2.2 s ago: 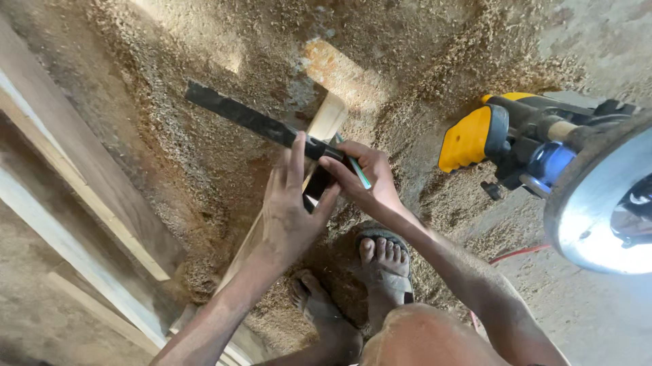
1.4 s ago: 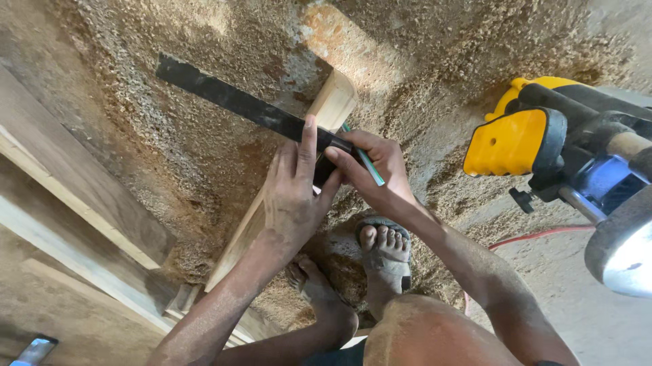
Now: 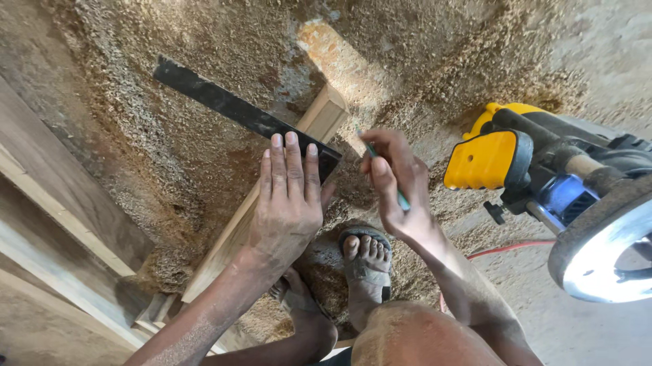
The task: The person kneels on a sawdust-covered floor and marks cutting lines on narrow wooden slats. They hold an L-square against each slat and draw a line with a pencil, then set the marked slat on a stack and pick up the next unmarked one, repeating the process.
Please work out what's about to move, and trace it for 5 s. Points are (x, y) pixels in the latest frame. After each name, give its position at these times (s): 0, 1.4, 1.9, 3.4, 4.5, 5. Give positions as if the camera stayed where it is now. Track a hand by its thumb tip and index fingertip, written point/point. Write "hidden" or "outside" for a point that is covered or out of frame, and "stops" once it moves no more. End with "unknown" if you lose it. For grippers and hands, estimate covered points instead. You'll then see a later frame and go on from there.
black L-square: (253, 119) (261, 117) (333, 188) (306, 283) hidden hidden
green-blue pencil: (385, 173) (391, 188) (437, 261) hidden hidden hidden
narrow wooden slat: (259, 198) (259, 198) (265, 197) (273, 357) outside outside
narrow wooden slat: (31, 158) (31, 158) (31, 158) (31, 158) outside outside
left hand: (332, 183)/(307, 144) (328, 181)/(313, 147) (274, 233)/(237, 189) outside (60, 336)/(9, 347) (73, 341)/(17, 350)
right hand: (377, 156)/(360, 142) (365, 174)/(356, 159) (408, 244)/(398, 233) outside/(457, 329) unknown

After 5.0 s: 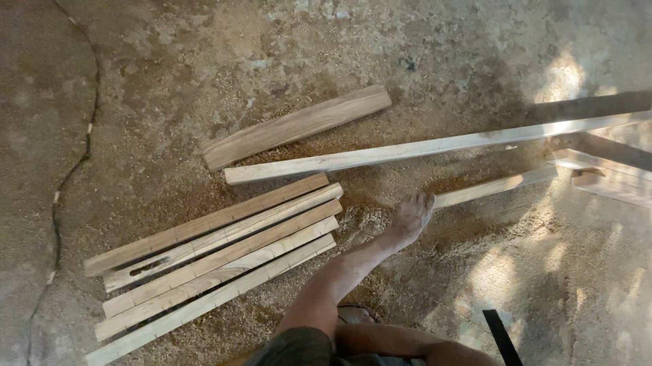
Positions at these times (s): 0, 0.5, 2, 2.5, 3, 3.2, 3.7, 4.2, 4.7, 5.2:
black L-square: hidden outside outside outside (453, 269) (452, 261) (432, 250) (429, 250) stops
green-blue pencil: hidden hidden outside outside (431, 315) (429, 305) (406, 293) (404, 294) (409, 297) (406, 299)
narrow wooden slat: (487, 188) (467, 195) (506, 313) (514, 323) (493, 310) stops
left hand: (428, 203)/(438, 178) (441, 205)/(438, 190) (447, 289)/(460, 275) (451, 292)/(464, 276) (416, 284)/(443, 252) (414, 289)/(450, 266) (395, 282)/(432, 268) (397, 282)/(433, 268) (392, 280)/(429, 269) (391, 281)/(428, 270)

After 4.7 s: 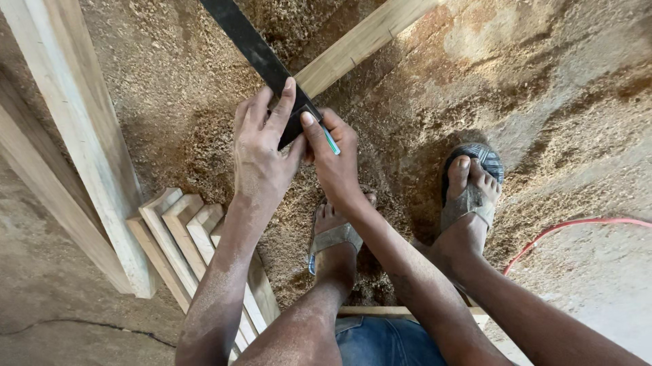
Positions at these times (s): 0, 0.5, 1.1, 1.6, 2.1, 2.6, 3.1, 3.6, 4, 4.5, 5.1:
black L-square: (263, 59) (264, 59) (263, 53) (263, 49) (265, 49) (264, 49) (257, 43) (245, 39) (247, 46) (265, 44) (292, 19)
green-blue pencil: (329, 138) (332, 140) (361, 143) (347, 115) (346, 100) (352, 118) (352, 120) (329, 105) (359, 137) (334, 131) (361, 118)
left hand: (302, 140)/(291, 80) (303, 141)/(292, 82) (315, 128)/(294, 78) (301, 128)/(296, 75) (303, 128)/(296, 77) (304, 128)/(297, 76) (300, 123)/(294, 76) (305, 127)/(286, 79) (304, 127)/(286, 77) (308, 128)/(304, 72) (333, 111)/(336, 50)
right hand: (306, 115)/(297, 126) (309, 117)/(299, 126) (346, 112)/(333, 123) (345, 106)/(335, 94) (330, 90)/(328, 84) (337, 107)/(337, 102) (336, 109)/(336, 104) (316, 104)/(317, 94) (343, 125)/(331, 115) (314, 114)/(304, 110) (340, 94)/(329, 94)

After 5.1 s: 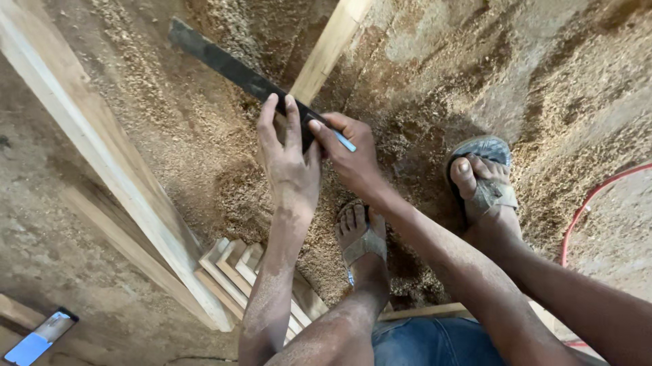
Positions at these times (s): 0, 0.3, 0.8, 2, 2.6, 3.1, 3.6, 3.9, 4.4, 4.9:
black L-square: (253, 83) (249, 81) (250, 84) (263, 80) (260, 76) (259, 72) (254, 73) (263, 62) (276, 47) (275, 49)
green-blue pencil: (340, 137) (338, 138) (340, 138) (355, 108) (346, 93) (374, 120) (344, 123) (360, 122) (366, 103) (365, 104)
left hand: (315, 139)/(290, 95) (315, 140)/(292, 96) (315, 139)/(290, 96) (319, 124)/(290, 89) (327, 131)/(293, 90) (327, 121)/(294, 86) (322, 129)/(293, 88) (334, 133)/(308, 86) (345, 112)/(314, 64) (342, 111)/(314, 67)
right hand: (314, 124)/(307, 126) (313, 127)/(307, 129) (312, 125)/(305, 127) (348, 98)/(338, 105) (337, 83)/(329, 89) (368, 106)/(359, 113) (318, 118)/(314, 111) (334, 115)/(326, 107) (340, 93)/(334, 90) (338, 94)/(332, 89)

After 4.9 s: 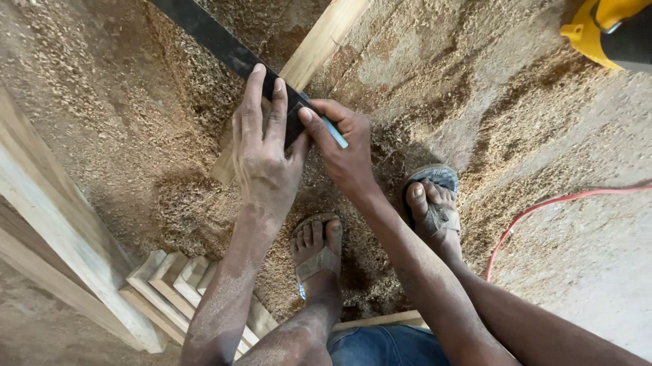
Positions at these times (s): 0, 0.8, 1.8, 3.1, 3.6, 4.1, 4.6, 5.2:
black L-square: (236, 56) (235, 57) (228, 52) (222, 52) (238, 24) (240, 52) (245, 48) (247, 49)
green-blue pencil: (330, 127) (327, 122) (326, 85) outside outside (327, 71) stops
narrow wooden slat: (333, 27) (333, 27) (333, 27) (333, 27) outside (355, 33) stops
left hand: (305, 128)/(279, 82) (304, 125)/(278, 78) (303, 121)/(275, 76) (311, 125)/(279, 86) (325, 107)/(293, 60) (314, 134)/(294, 89) (315, 129)/(302, 81) (316, 128)/(299, 84)
right hand: (303, 114)/(296, 107) (302, 110)/(297, 105) (305, 78)/(301, 74) outside/(629, 130) (333, 48)/outside (310, 95)/(288, 71) stops

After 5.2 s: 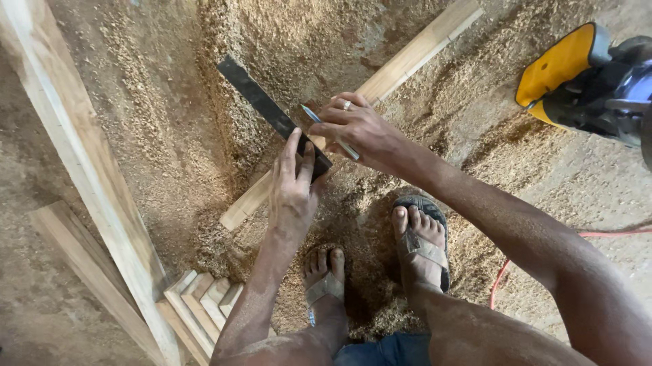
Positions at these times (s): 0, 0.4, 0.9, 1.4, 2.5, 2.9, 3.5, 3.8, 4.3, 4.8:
black L-square: (275, 117) (276, 117) (278, 118) (280, 121) (282, 122) (284, 120) (285, 110) (294, 98) (298, 95) (301, 97)
green-blue pencil: (330, 132) (358, 145) (351, 157) (344, 153) (348, 152) (370, 178) (358, 172) (369, 162) (373, 159) (376, 158)
left hand: (325, 173)/(311, 141) (327, 172)/(310, 144) (323, 173)/(308, 141) (323, 173)/(308, 144) (321, 171)/(309, 143) (326, 177)/(311, 140) (330, 171)/(317, 138) (340, 163)/(328, 127) (345, 163)/(331, 122) (350, 161)/(334, 122)
right hand: (318, 152)/(302, 131) (336, 139)/(326, 122) (334, 154)/(332, 148) (330, 150)/(331, 149) (335, 145)/(335, 146) (353, 168)/(354, 171) (334, 160)/(324, 160) (345, 152)/(334, 152) (347, 148)/(338, 146) (348, 146)/(338, 143)

